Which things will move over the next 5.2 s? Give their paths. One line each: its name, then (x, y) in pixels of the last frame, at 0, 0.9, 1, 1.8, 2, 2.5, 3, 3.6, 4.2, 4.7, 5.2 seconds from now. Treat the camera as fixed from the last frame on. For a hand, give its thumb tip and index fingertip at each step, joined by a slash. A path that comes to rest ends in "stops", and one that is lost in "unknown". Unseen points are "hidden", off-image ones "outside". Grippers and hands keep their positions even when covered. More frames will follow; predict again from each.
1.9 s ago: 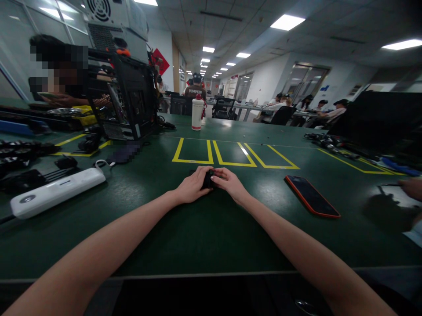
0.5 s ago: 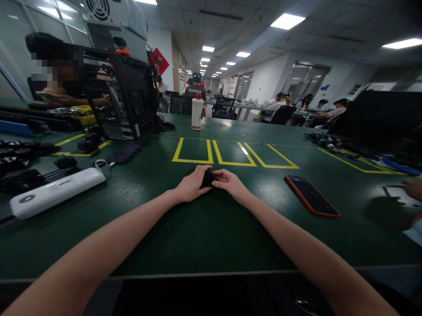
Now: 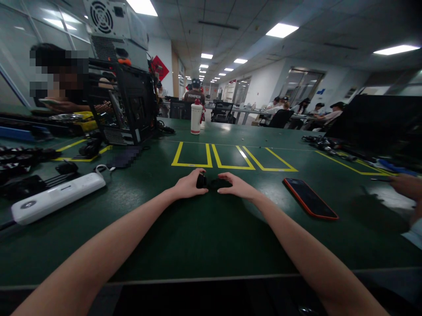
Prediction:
black computer mouse: (201, 182) (204, 285) (198, 276) (151, 204) (143, 193) (207, 181) stops
left hand: (207, 191)/(206, 171) (207, 315)/(230, 281) unknown
right hand: (220, 191)/(217, 176) (252, 260)/(245, 240) unknown

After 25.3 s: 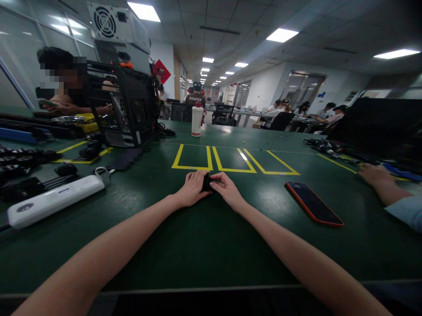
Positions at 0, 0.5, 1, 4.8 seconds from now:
black computer mouse: (206, 183) (207, 183) (207, 182) (81, 234)
left hand: (211, 192)/(211, 174) (210, 192)/(211, 173) (209, 192)/(211, 174) (98, 236)/(106, 217)
right hand: (212, 184)/(212, 178) (212, 186)/(213, 178) (211, 189)/(213, 179) (285, 241)/(283, 234)

